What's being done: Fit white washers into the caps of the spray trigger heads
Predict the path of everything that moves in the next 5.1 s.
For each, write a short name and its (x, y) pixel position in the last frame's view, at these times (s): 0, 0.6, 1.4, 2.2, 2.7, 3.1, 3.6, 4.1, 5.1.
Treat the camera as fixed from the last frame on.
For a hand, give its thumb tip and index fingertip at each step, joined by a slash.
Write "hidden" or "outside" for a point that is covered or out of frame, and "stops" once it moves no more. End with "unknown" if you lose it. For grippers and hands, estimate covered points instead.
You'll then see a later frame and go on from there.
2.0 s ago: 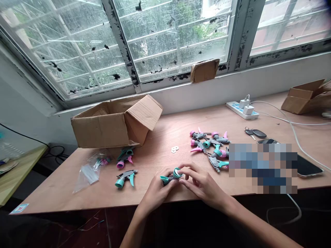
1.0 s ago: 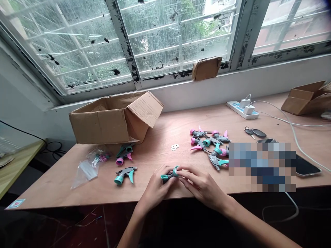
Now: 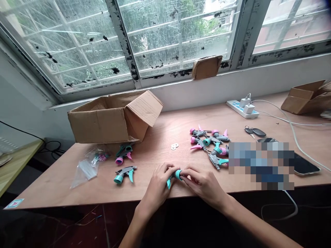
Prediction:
teal and grey spray trigger head: (174, 176) (174, 175) (176, 168) (176, 168) (193, 151) (214, 133) stops
teal and grey spray trigger head: (125, 174) (125, 174) (125, 174) (125, 174) (125, 174) (125, 174) (128, 170) (165, 166) (175, 168)
white washer: (176, 145) (176, 145) (176, 145) (176, 145) (176, 145) (176, 145) (176, 145) (176, 144) (182, 164)
left hand: (175, 177)/(183, 169) (176, 177)/(182, 168) (174, 173)/(175, 164) (174, 173)/(175, 170) (173, 170)/(170, 160) (170, 168)/(167, 157) (133, 178)/(131, 169) (169, 173)/(165, 160) (176, 171)/(173, 161)
right hand: (182, 177)/(178, 177) (182, 176)/(179, 176) (184, 169)/(182, 155) (182, 170)/(183, 170) (201, 151)/(201, 158) (195, 157)/(205, 139) (185, 165)/(183, 155) (179, 148)/(175, 143) (190, 168)/(181, 164)

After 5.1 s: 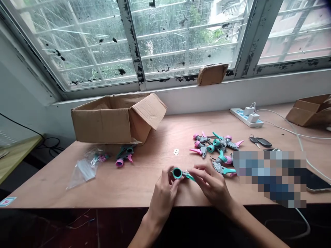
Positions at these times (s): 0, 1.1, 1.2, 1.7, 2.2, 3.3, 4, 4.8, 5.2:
teal and grey spray trigger head: (181, 174) (178, 180) (178, 180) (179, 182) (182, 184) (184, 184) (183, 183) stops
white washer: (188, 171) (180, 178) (179, 178) (180, 179) stops
left hand: (180, 177)/(177, 166) (177, 183)/(177, 176) (178, 183)/(177, 175) (179, 184)/(180, 175) (186, 185)/(182, 176) (187, 187)/(182, 186) (185, 185)/(184, 186) (185, 185)/(186, 183) (182, 186)/(178, 173)
right hand: (195, 175)/(186, 171) (186, 188)/(178, 184) (184, 189)/(178, 182) (182, 190)/(180, 185) (182, 195)/(183, 190) (181, 195)/(181, 183) (180, 190)/(178, 184) (182, 189)/(179, 182) (181, 188)/(180, 179)

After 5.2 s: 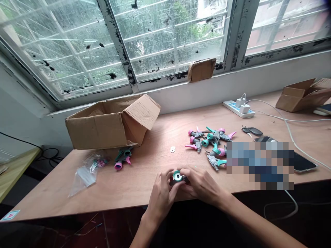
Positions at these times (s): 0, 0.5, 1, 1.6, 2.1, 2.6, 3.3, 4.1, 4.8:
teal and grey spray trigger head: (178, 177) (184, 167) (207, 143) (210, 140) stops
pink and grey spray trigger head: (122, 162) (122, 162) (122, 162) (122, 162) (122, 162) (143, 162) (165, 169) (179, 174) (176, 170)
white washer: (177, 176) (182, 168) hidden hidden hidden hidden hidden hidden hidden
white washer: (173, 147) (173, 147) (173, 147) (173, 147) (173, 147) (173, 150) (174, 154) (186, 161) (188, 166)
left hand: (179, 182)/(174, 170) (180, 178)/(182, 169) (181, 180)/(185, 182) (178, 178)/(178, 169) (123, 167)/(116, 161) (148, 176)/(148, 168) (170, 178)/(172, 167) (181, 174)/(175, 162) (180, 175)/(173, 164)
right hand: (178, 184)/(176, 175) (185, 172)/(179, 161) (210, 149)/(201, 138) (210, 149)/(203, 139) (204, 142)/(205, 131) unknown

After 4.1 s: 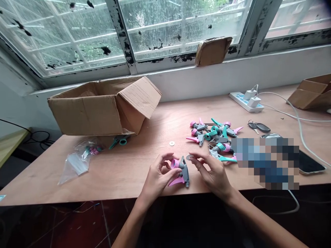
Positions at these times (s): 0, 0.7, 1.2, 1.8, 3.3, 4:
white washer: (189, 157) (191, 162) (188, 165) (185, 168) (183, 169) (182, 170)
left hand: (181, 170)/(175, 156) (180, 171)/(174, 158) (179, 169)/(179, 158) (184, 175)/(185, 166) stops
right hand: (193, 161)/(190, 155) (193, 166)/(191, 163) (186, 169)/(182, 160) (192, 169)/(186, 168) (187, 177)/(181, 176) (186, 179)/(182, 176)

